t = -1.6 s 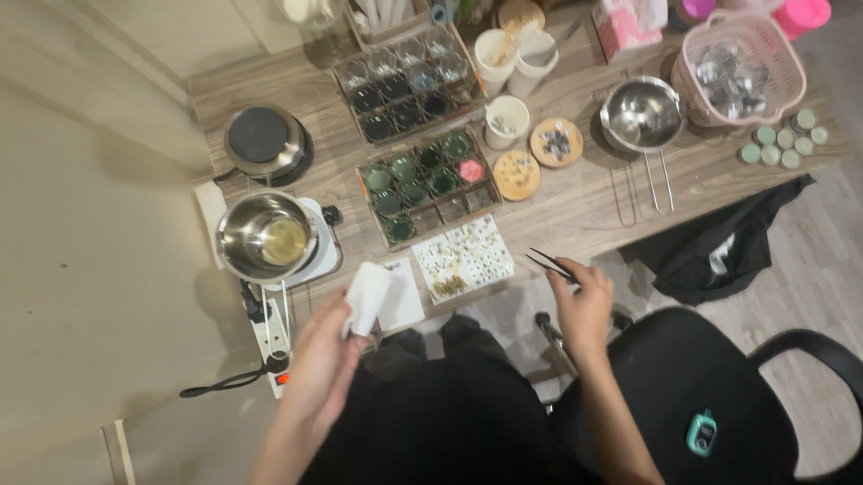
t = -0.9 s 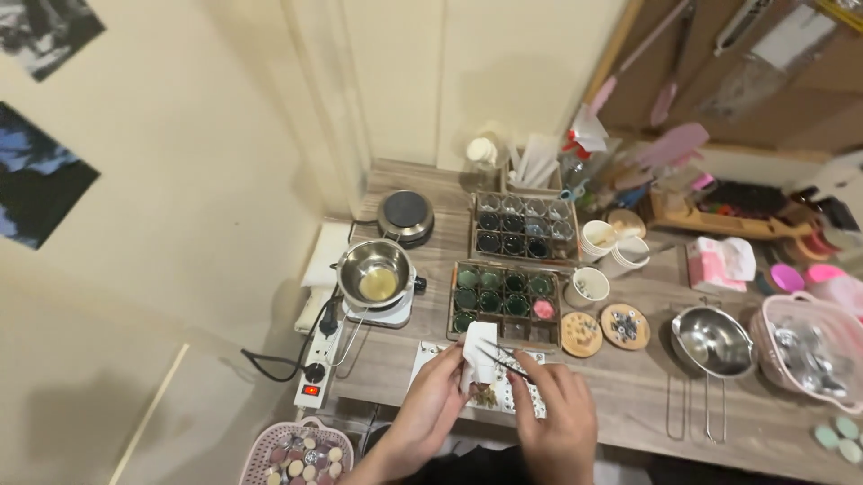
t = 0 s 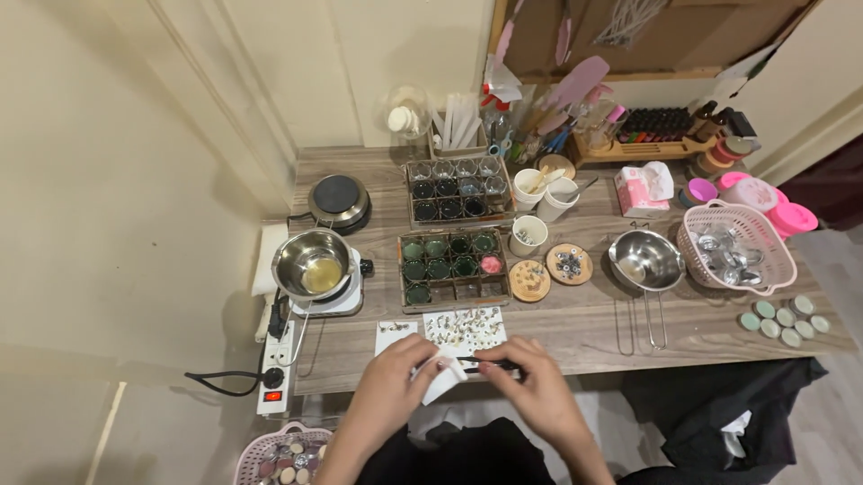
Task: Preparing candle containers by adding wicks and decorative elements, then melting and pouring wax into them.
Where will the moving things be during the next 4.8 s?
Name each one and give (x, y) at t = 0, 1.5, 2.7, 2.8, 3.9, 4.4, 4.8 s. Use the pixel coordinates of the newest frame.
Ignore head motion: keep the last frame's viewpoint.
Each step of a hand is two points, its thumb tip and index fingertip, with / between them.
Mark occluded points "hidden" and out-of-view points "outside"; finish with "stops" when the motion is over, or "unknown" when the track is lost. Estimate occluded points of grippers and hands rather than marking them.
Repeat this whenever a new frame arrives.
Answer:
white paper tissue: (444, 377) (537, 349) (563, 323) stops
black tweezers: (485, 365) (554, 326) (551, 311) stops
steel melting pot with wire handle: (313, 264) (313, 264) (252, 258) (247, 253) (235, 234) (256, 230) (299, 231)
left hand: (443, 363)/(436, 359) (305, 376)/(281, 359) (300, 351)/(312, 358) (301, 340)/(313, 345) (286, 337)/(287, 347) (285, 336)/(289, 343) (307, 330)/(316, 343)
right hand: (482, 373)/(477, 358) (548, 339)/(568, 337) (366, 286)/(369, 277) (372, 283)/(377, 277) (464, 370)/(467, 361) (481, 365)/(486, 354) (498, 385)/(504, 375)

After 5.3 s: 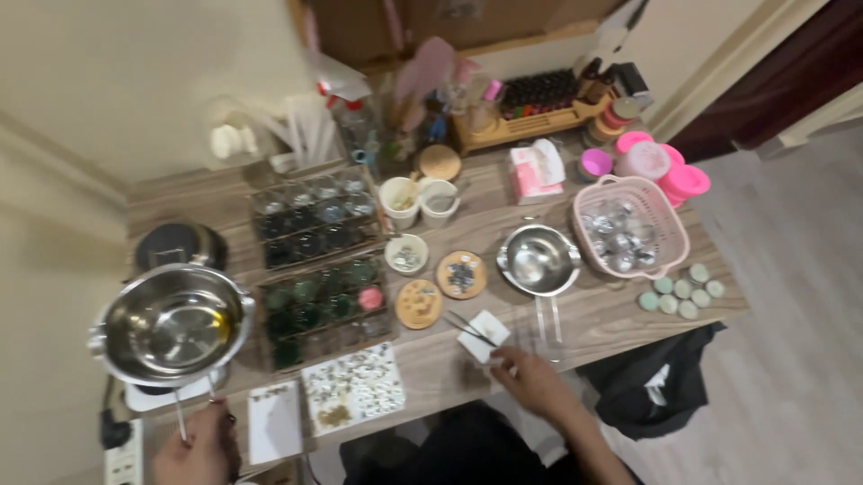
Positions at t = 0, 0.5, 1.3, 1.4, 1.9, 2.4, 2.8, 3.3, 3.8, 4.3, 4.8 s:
steel melting pot with wire handle: (173, 325) (211, 305) (238, 286) (246, 293) (322, 327) (310, 322) (301, 332) (295, 328) stops
small aluminium tealight cup: hidden hidden (455, 327) (431, 342) (416, 309) stops
left hand: (220, 401)/(229, 426) (270, 381)/(287, 401) (286, 378)/(302, 383) (288, 386)/(305, 393) (348, 416)/(357, 432) (337, 412)/(346, 426) (332, 419)/(338, 441) (325, 419)/(337, 424) (326, 420)/(336, 435) (327, 418)/(336, 439) (323, 418)/(332, 442)
right hand: (495, 374)/(495, 359) (615, 227)/(622, 226) (446, 328)/(448, 323) (427, 343)/(430, 340) (424, 309)/(430, 308) (424, 298)/(424, 294) (431, 298)/(432, 291) (433, 302)/(437, 291) (434, 303)/(437, 300) (438, 301)/(440, 298) (443, 304)/(446, 300)

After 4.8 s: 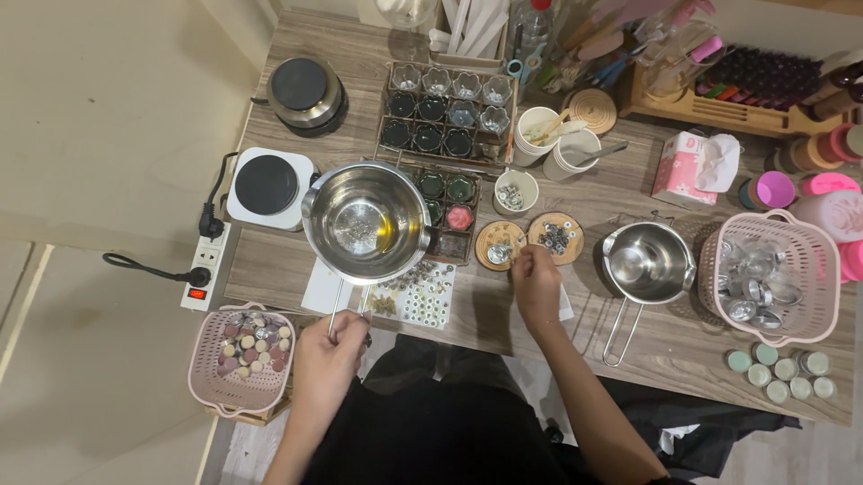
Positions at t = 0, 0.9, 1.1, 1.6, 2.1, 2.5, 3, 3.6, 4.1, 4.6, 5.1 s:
steel melting pot with wire handle: (365, 224) (371, 226) (372, 226) (374, 225) (376, 226) (385, 228) (411, 230) (456, 236) (464, 240) stops
left hand: (365, 318)/(366, 343) (368, 322)/(368, 345) (368, 322)/(366, 346) (368, 321)/(370, 344) (371, 324)/(373, 344) (376, 326)/(379, 344) (396, 325)/(397, 344) (448, 317)/(443, 321) (451, 316)/(442, 323) (449, 316)/(441, 315) (449, 314)/(438, 311)
right hand: (520, 257)/(525, 254) (511, 254)/(514, 249) (509, 259)/(513, 251) (505, 271)/(505, 252) (492, 266)/(501, 249) (492, 264)/(498, 249) (514, 271)/(525, 256) (563, 319)/(568, 308) (567, 321)/(570, 310) (576, 320)/(578, 309) (582, 320)/(584, 308)

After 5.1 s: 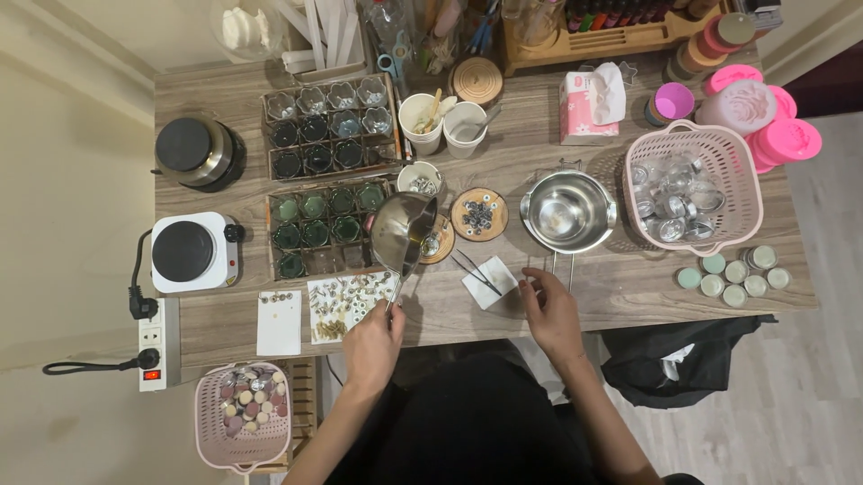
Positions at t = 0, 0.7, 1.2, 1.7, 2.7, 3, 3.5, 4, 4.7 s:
right hand: (523, 285)/(525, 272) (503, 291)/(507, 275) (496, 291)/(502, 274) (493, 286)/(502, 270) (491, 285)/(500, 267) (490, 283)/(499, 266) (490, 283)/(500, 267) (494, 279)/(496, 268) (508, 286)/(512, 276)

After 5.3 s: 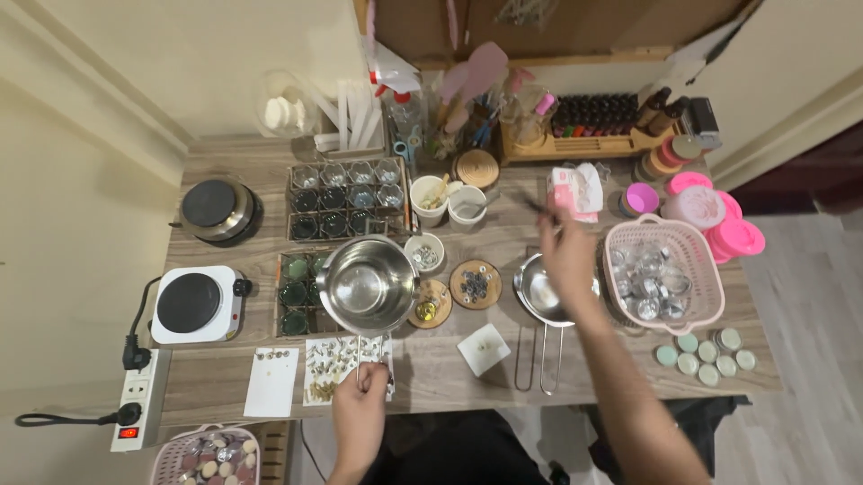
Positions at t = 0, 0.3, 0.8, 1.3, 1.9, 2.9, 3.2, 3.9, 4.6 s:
white paper tissue: (483, 349) (483, 349) (463, 361) (432, 330) (395, 297) (196, 341) (169, 355) (106, 387) (142, 373)
black tweezers: (538, 207) (551, 108) hidden hidden hidden hidden hidden hidden hidden
steel melting pot with wire handle: (367, 284) (324, 289) (322, 295) (354, 286) (377, 291) (238, 309) (228, 315) (242, 333) (274, 331)
left hand: (381, 370)/(388, 379) (355, 371)/(363, 374) (361, 378)/(373, 382) (376, 374)/(386, 393) (385, 382)/(390, 398) (227, 404)/(227, 432) (204, 415)/(204, 434) (216, 428)/(217, 455) (252, 428)/(257, 443)
right hand: (544, 220)/(544, 212) (565, 110)/(568, 107) (468, 359)/(468, 341) (468, 316)/(470, 320) (439, 283)/(436, 291) (329, 315)/(320, 317) (303, 326)/(301, 325) (290, 342)/(301, 339) (275, 362)/(277, 359)

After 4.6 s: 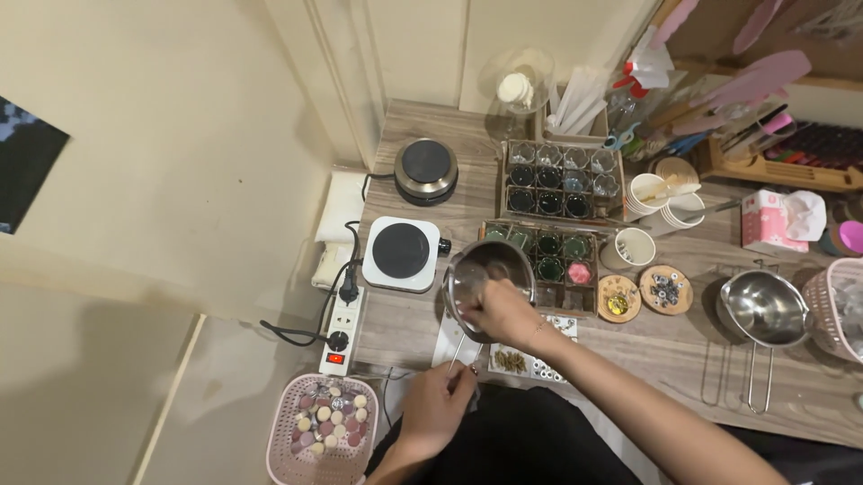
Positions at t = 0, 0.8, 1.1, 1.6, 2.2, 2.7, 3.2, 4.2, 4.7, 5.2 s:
white paper tissue: (483, 296) (476, 289) (473, 286) (474, 284) (474, 314) (466, 303) (465, 303) (465, 302) (455, 308) (497, 304)
steel melting pot with wire handle: (489, 286) (501, 290) (485, 285) (494, 288) (493, 283) (487, 269) (503, 276) (483, 271) (471, 286) (496, 295)
left hand: (471, 371)/(470, 385) (480, 375)/(478, 394) (471, 370)/(466, 387) (474, 374)/(469, 388) (469, 370)/(463, 391) (467, 359)/(459, 378) (485, 367)/(482, 394) (465, 364)/(463, 377) (461, 364)/(470, 377) (456, 350)/(472, 391)
right hand: (471, 315)/(468, 313) (486, 290)/(482, 289) (478, 296)/(478, 290) (479, 296)/(484, 291) (468, 306)/(465, 304) (476, 306)/(467, 300) (475, 282)/(478, 279) (449, 285)/(447, 289) (443, 301)/(436, 300) (513, 294)/(514, 289)

